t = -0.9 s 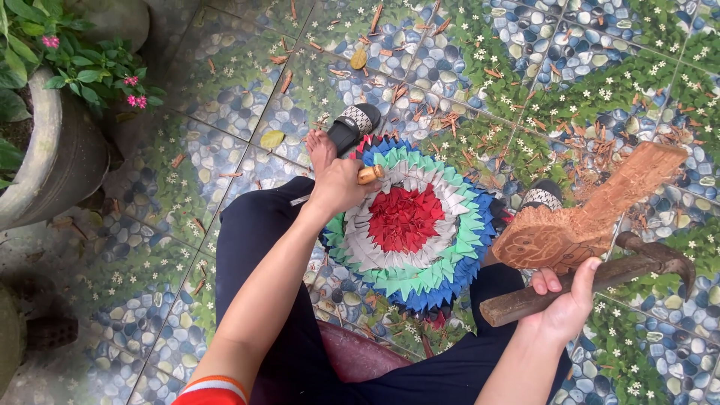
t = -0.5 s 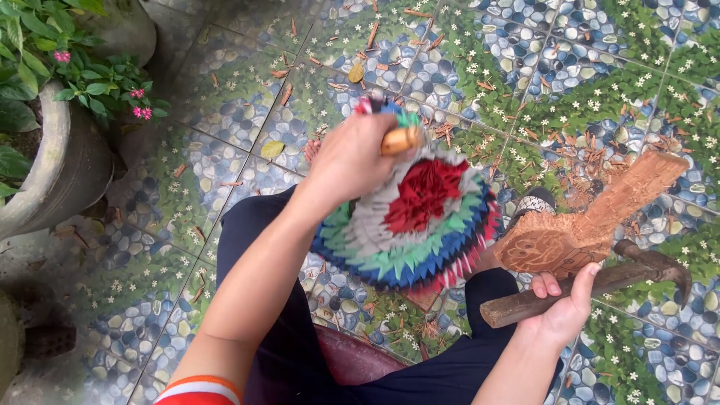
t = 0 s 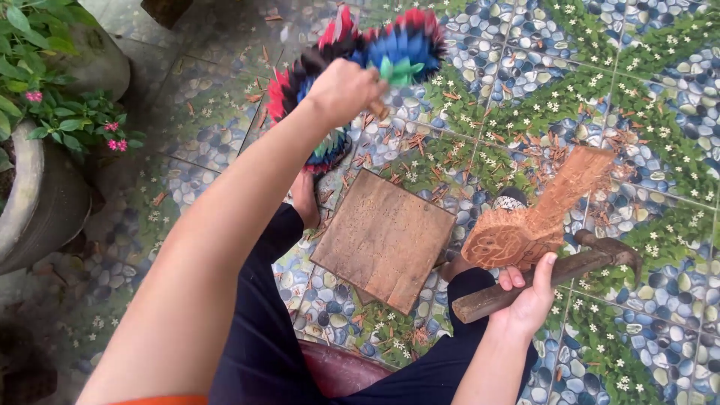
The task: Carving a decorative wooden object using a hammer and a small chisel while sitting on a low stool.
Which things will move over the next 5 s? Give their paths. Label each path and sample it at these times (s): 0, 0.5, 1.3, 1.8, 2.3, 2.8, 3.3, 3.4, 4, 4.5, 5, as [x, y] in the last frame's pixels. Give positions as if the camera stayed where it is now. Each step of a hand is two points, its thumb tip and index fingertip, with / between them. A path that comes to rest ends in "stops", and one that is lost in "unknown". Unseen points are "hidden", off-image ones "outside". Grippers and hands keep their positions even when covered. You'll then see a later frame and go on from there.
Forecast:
round multicolored fabric mat: [354, 77] [342, 145] [349, 142] [359, 214] [359, 216] [381, 224] [396, 238] stops
small wooden-handled chisel: [375, 108] [342, 119] [332, 148] [325, 166] [389, 247] [445, 278] [378, 228] [349, 191] [399, 210] [347, 146] [338, 175]
carved wooden piece: [537, 219] [528, 219] [535, 216] [549, 220] [541, 217] [540, 214] [522, 215] [492, 216] [486, 214] [470, 220] [406, 227]
claw hammer: [565, 270] [563, 265] [569, 267] [577, 272] [574, 266] [573, 262] [559, 255] [540, 250] [533, 246] [525, 246] [477, 229]
left hand: [363, 80]/[367, 76] [323, 103]/[335, 105] [333, 44]/[296, 18] [332, 182]/[323, 173] [395, 264]/[381, 251] [444, 285]/[437, 277] [381, 235]/[395, 231] [356, 198]/[359, 200] [393, 212]/[396, 209] [381, 147]/[344, 156] [364, 180]/[371, 183]
right hand: [553, 256]/[547, 257] [547, 253]/[540, 259] [555, 252]/[543, 257] [567, 253]/[554, 255] [561, 249]/[546, 253] [561, 248]/[548, 248] [543, 245]/[537, 245] [521, 237]/[519, 243] [514, 236]/[518, 247] [503, 236]/[506, 245] [447, 230]/[454, 234]

